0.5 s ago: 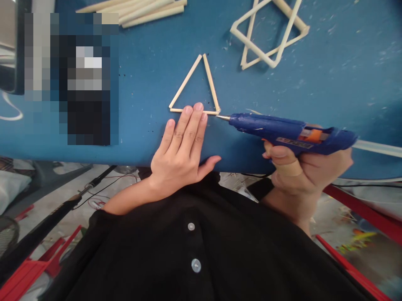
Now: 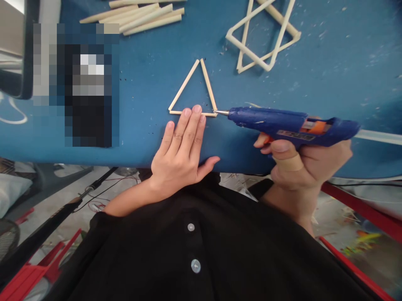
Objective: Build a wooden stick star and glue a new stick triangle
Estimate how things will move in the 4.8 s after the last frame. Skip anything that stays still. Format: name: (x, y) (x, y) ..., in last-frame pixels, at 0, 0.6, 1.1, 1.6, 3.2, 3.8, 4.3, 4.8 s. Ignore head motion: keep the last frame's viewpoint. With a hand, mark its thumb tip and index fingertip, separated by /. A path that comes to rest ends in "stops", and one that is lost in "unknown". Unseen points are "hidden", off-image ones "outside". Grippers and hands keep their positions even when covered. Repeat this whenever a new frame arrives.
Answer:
blue hot glue gun: hidden (330, 101) (338, 102) (338, 102) (338, 102) (333, 102) outside outside
left hand: (218, 159)/(206, 114) (219, 158)/(204, 113) (218, 157)/(202, 115) (217, 156)/(202, 114) (211, 163)/(199, 127) (211, 160)/(191, 120) (181, 134)/(170, 100) (181, 127)/(176, 87)

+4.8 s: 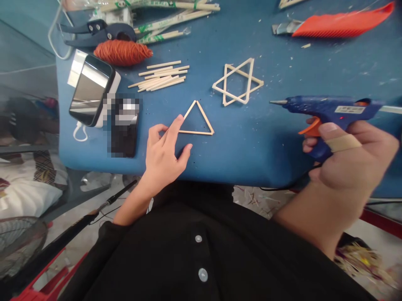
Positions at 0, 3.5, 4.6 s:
blue hot glue gun: (333, 111) (333, 106) (319, 105)
right hand: (316, 129)/(315, 129) (330, 118)/(375, 113) (202, 133)/(196, 134)

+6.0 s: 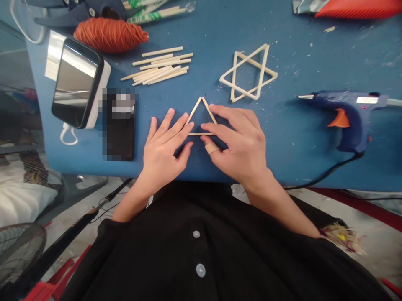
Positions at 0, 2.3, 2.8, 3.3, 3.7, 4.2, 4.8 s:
blue hot glue gun: (349, 105) (253, 70) (250, 91) (245, 94) (244, 96) (246, 91) (248, 89)
left hand: (186, 142)/(197, 123) (228, 183)/(214, 144) (230, 184)/(214, 144) (229, 185)/(217, 145) (229, 185)/(216, 145) (228, 184)/(217, 145) (227, 182)/(217, 145)
right hand: (208, 135)/(199, 128) (223, 116)/(227, 88) (222, 123)/(229, 95) (217, 125)/(224, 94) (215, 125)/(222, 97) (216, 125)/(224, 92) (217, 124)/(225, 92)

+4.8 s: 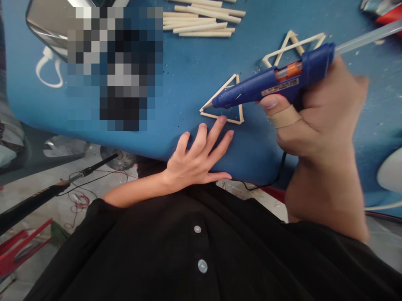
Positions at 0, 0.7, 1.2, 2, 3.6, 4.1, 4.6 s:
blue hot glue gun: (285, 79) (286, 79) (284, 81) (287, 78) hidden outside (401, 106)
left hand: (228, 174)/(233, 134) (231, 174)/(231, 133) (233, 176)/(233, 132) (234, 178)/(233, 133) (198, 145)/(194, 131) (199, 121)/(206, 86) (199, 123)/(211, 85)
right hand: (257, 102)/(268, 71) (263, 99)/(270, 70) (263, 102)/(266, 76) (264, 97)/(271, 69) unknown

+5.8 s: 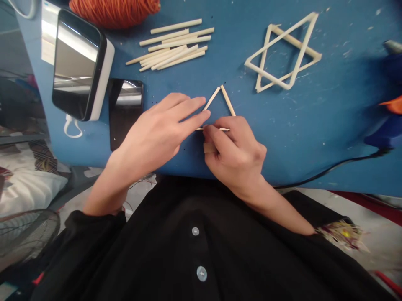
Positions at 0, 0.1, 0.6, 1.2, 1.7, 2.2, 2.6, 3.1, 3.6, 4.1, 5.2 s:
left hand: (184, 123)/(213, 121) (182, 122)/(211, 124) (197, 113)/(198, 114) (208, 117)/(200, 113) (201, 124)/(201, 115) (219, 132)/(216, 139) (224, 130)/(219, 136) (229, 130)/(222, 136) (210, 136)/(215, 108) (227, 146)/(218, 107) (230, 165)/(215, 105)
right hand: (218, 132)/(203, 129) (219, 132)/(204, 128) (214, 132)/(199, 127) (215, 131)/(199, 127) (212, 130)/(198, 126) (241, 136)/(246, 116) (237, 130)/(239, 119) (236, 128)/(235, 119) (229, 132)/(233, 107) (228, 131)/(230, 109) (214, 136)/(220, 109)

